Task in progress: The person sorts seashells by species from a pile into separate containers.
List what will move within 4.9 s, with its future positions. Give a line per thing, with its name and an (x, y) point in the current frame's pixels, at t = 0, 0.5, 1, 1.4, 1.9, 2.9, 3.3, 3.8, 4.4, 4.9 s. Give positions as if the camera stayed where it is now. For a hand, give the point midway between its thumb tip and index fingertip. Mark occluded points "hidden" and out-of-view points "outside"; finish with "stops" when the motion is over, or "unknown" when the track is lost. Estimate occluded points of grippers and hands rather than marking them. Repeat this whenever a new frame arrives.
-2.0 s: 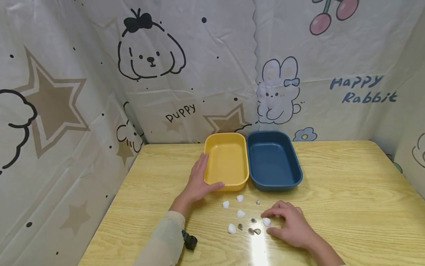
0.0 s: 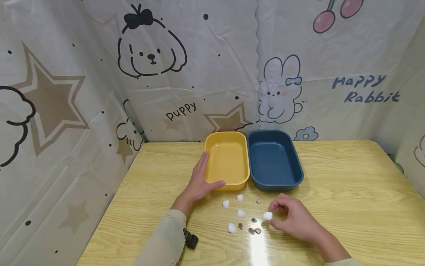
white ribbed seashell: (268, 216) (256, 190) (247, 174) (241, 163) (233, 157) (237, 155) stops
right hand: (267, 215) (257, 191) (247, 175) (241, 164) (234, 159) (234, 156) (236, 155) (239, 163) (242, 185) (246, 189)

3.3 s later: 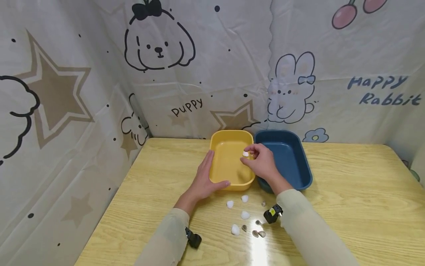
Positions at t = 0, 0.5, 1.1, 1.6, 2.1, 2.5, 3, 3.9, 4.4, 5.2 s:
right hand: (242, 155) (246, 164) (249, 186) (253, 191) (246, 196) stops

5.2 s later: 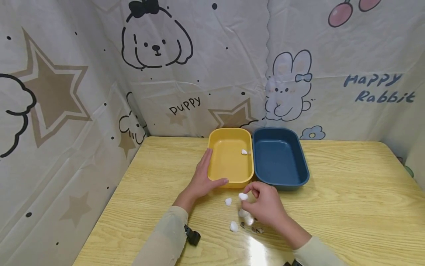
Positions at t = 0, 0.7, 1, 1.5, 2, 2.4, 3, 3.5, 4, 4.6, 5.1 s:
white ribbed seashell: (243, 196) (241, 167) (239, 157) (237, 146) (234, 142) (234, 143) (237, 149) (240, 154) stops
right hand: (243, 196) (241, 169) (239, 159) (236, 147) (233, 143) (233, 145) (233, 143) (238, 143) (240, 157) (247, 190) (244, 203)

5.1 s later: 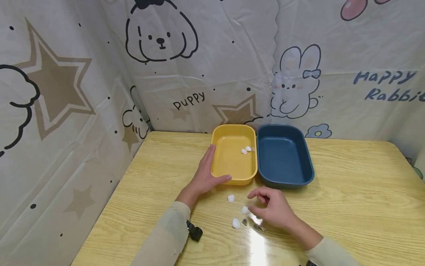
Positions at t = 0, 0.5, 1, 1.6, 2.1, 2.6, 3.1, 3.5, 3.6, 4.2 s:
white ribbed seashell: (246, 211) (246, 211) (245, 207) (246, 207) (246, 207) (246, 208) (245, 201) (244, 178) (243, 171) (238, 143)
right hand: (247, 201) (245, 206) (244, 205) (244, 205) (245, 207) (246, 208) (246, 200) (245, 179) (244, 173) (238, 145)

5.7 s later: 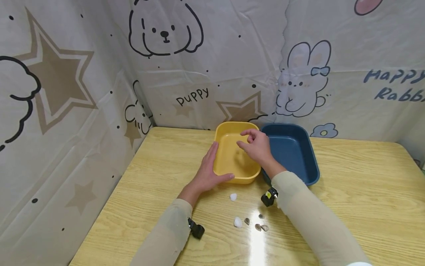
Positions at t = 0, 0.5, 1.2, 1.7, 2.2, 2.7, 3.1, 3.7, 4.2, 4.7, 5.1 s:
white ribbed seashell: (233, 197) (233, 197) (233, 197) (233, 197) (233, 197) (235, 199) (236, 202) (238, 200) (242, 185) (243, 155) (240, 141)
right hand: (239, 138) (242, 140) (240, 189) (234, 198) (232, 198) (234, 198) (234, 201) (237, 200) (240, 186) (242, 157) (239, 142)

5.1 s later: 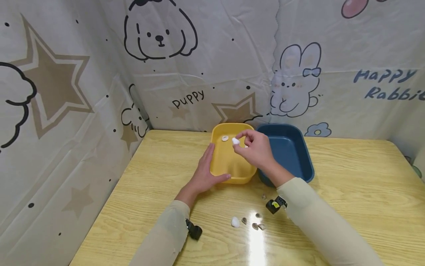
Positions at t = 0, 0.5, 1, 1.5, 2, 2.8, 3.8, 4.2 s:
white ribbed seashell: (236, 141) (237, 134) (235, 135) (234, 137) (233, 152) stops
right hand: (234, 142) (236, 135) (234, 136) (233, 138) (235, 135) (238, 168) (234, 221) (234, 221)

